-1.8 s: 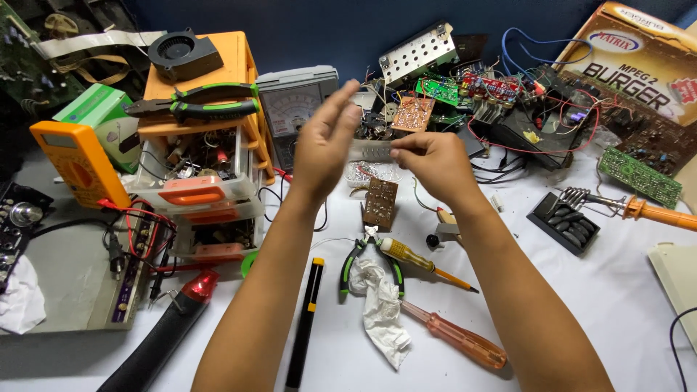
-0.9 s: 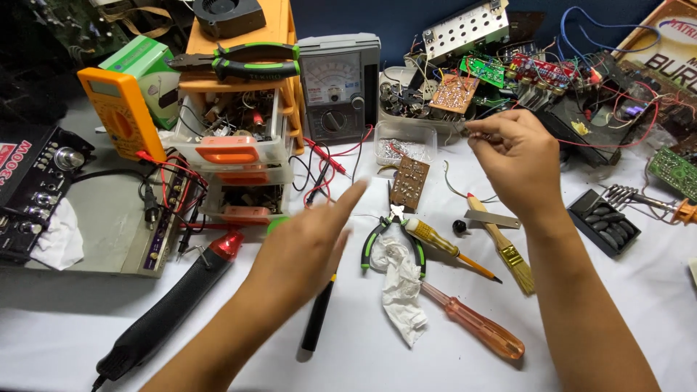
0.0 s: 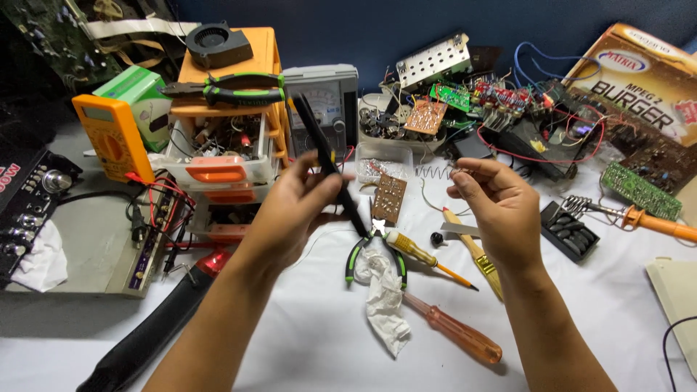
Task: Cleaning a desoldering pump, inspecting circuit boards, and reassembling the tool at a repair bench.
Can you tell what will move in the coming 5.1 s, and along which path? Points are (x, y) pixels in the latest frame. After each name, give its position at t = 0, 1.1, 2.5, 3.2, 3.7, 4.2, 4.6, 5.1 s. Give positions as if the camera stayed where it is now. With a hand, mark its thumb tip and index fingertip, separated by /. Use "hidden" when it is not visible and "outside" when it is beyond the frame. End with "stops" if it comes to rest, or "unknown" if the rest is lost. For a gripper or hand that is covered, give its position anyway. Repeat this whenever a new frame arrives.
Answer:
black and yellow desoldering pump body: (330, 166) (381, 101) (397, 108) (355, 98) (304, 82) (310, 83) (322, 84) (322, 82)
metal coil spring: (433, 172) (444, 150) hidden hidden hidden hidden hidden hidden
black pump nozzle cap with white tip: (437, 238) (437, 238) (437, 238) (437, 238) (437, 238) (431, 239) (424, 264) (403, 287)
left hand: (337, 178)/(332, 157) (375, 99)/(373, 84) (406, 113)/(398, 93) (345, 89)/(351, 94) (286, 71)/(301, 71) (293, 73)/(306, 71) stops
right hand: (458, 177)/(461, 162) (453, 164)/(463, 157) (447, 171)/(461, 140) (477, 160)/(472, 136) (442, 250)/(442, 233) (428, 253)/(431, 235) (418, 280)/(419, 257) (406, 300)/(394, 281)

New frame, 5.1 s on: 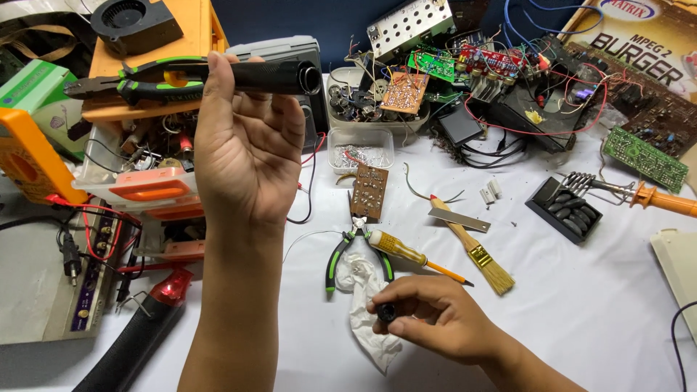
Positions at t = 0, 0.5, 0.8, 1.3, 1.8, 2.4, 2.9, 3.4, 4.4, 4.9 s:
black and yellow desoldering pump body: (242, 75) (232, 74) (228, 73) (236, 74) (238, 77) (261, 83) (253, 95) (285, 101) (296, 105) (293, 92)
black pump nozzle cap with white tip: (387, 311) (389, 287) (388, 292) (388, 294) (388, 292) (450, 226) (440, 143) (455, 142) (464, 153) (456, 147)
left hand: (214, 63)/(232, 58) (202, 60)/(223, 53) (199, 63)/(220, 52) (209, 62)/(226, 53) (210, 63)/(230, 56) (241, 72)/(265, 67) (268, 88)/(259, 80) (300, 95)/(288, 87) (326, 114)/(300, 87) (322, 114)/(335, 59)
right hand: (392, 326)/(377, 303) (391, 299)/(376, 274) (385, 304)/(373, 279) (388, 305)/(383, 259) (390, 304)/(381, 266) (442, 240)/(440, 204) (411, 166)/(435, 113) (417, 165)/(436, 120) (427, 170)/(444, 127) (421, 164)/(441, 121)

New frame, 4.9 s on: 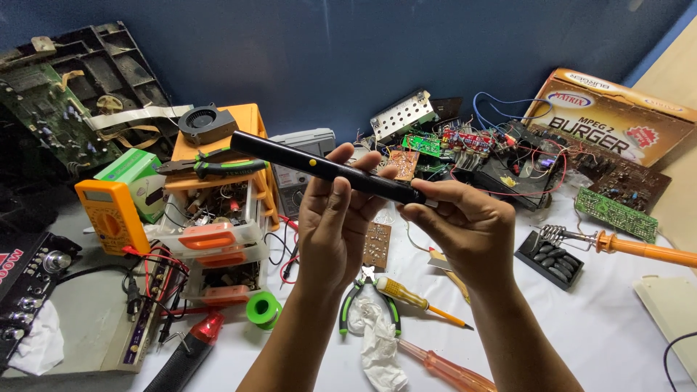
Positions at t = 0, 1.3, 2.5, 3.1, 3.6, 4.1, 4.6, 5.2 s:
black pump nozzle cap with white tip: (419, 197) (405, 195) (400, 204) (401, 212) (407, 218) (406, 212) (398, 201) (412, 203)
left hand: (341, 181)/(348, 150) (345, 179)/(333, 139) (344, 179)/(334, 140) (345, 181)/(334, 142) (352, 183)/(343, 150) (357, 181)/(347, 158) (337, 175)/(328, 161) (355, 184)/(343, 143)
right hand: (407, 213)/(418, 184) (398, 211)/(403, 183) (388, 212)/(400, 189) (396, 223)/(401, 199) (400, 227)/(406, 206) (398, 219)/(401, 219) (387, 211)/(401, 177) (407, 208)/(399, 206)

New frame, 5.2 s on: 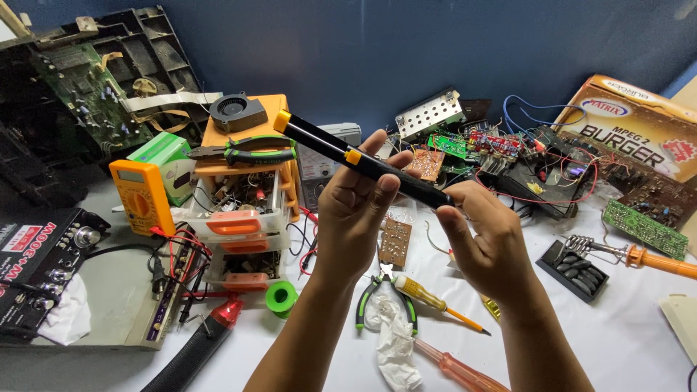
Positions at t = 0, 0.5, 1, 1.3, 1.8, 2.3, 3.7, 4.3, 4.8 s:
left hand: (395, 180)/(382, 138) (397, 184)/(389, 139) (383, 178)/(377, 130) (394, 186)/(374, 130) (401, 183)/(403, 159) (410, 187)/(415, 165) (412, 190)/(416, 171) stops
right hand: (444, 207)/(434, 205) (455, 213)/(434, 219) (442, 217)/(435, 211) (446, 215)/(441, 238) (436, 213)/(432, 211) (432, 220)/(444, 191) (448, 217)/(430, 217) (426, 220)/(432, 204) (426, 219)/(435, 202)

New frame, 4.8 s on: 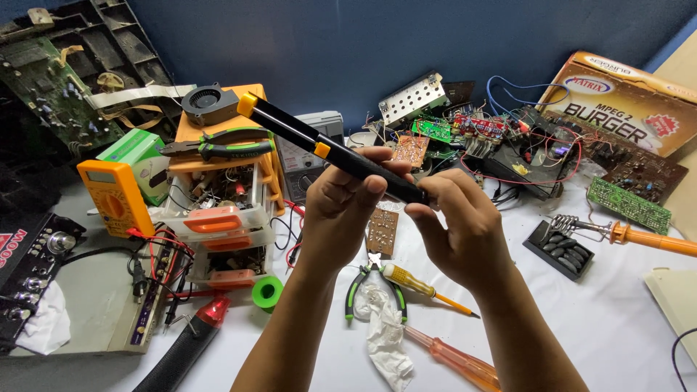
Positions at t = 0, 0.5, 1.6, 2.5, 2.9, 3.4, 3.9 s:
black and yellow desoldering pump body: (332, 151) (332, 150) (325, 154) (316, 157) stops
black pump nozzle cap with white tip: (426, 198) (425, 198) (418, 204) stops
left hand: (383, 181)/(392, 154) (381, 179)/(390, 156) (368, 182)/(383, 149) (367, 193)/(381, 156) (369, 191)/(382, 154) (370, 195)/(381, 156) (370, 198)/(384, 159)
right hand: (404, 207)/(413, 189) (407, 205)/(414, 195) (398, 213)/(404, 193) (415, 207)/(401, 229) (399, 211)/(399, 191) (403, 214)/(396, 199) (408, 209)/(393, 205)

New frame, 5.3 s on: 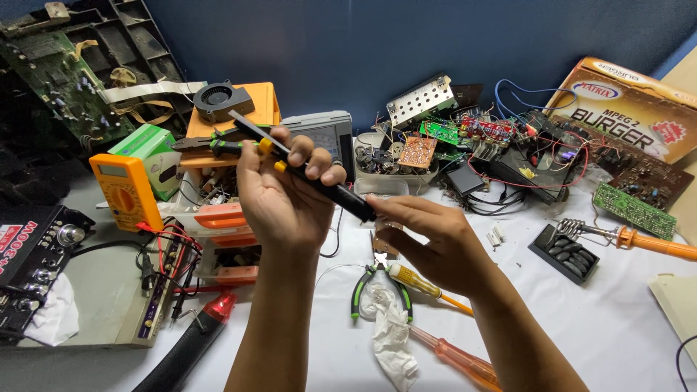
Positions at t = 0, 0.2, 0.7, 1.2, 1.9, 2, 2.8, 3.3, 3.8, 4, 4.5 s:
black and yellow desoldering pump body: (302, 166) (319, 171) (317, 165) (323, 167) (312, 179) (312, 178) (336, 173) (334, 170) stops
black pump nozzle cap with white tip: (370, 216) (366, 243) (355, 247) (372, 238) (385, 229) (384, 230) (362, 255) stops
left hand: (253, 143)/(280, 133) (287, 148)/(308, 113) (294, 149)/(314, 111) (268, 148)/(321, 122) (279, 157)/(284, 142) (279, 156)/(282, 142) (321, 153)/(339, 113) (320, 154)/(336, 111) (319, 155)/(337, 112) (319, 154)/(337, 111) (312, 154)/(330, 113)
right hand: (384, 232)/(369, 200) (374, 258)/(366, 218) (360, 262)/(346, 228) (366, 249)/(356, 207) (379, 233)/(366, 217) (378, 234)/(365, 217) (364, 268)/(350, 229) stops

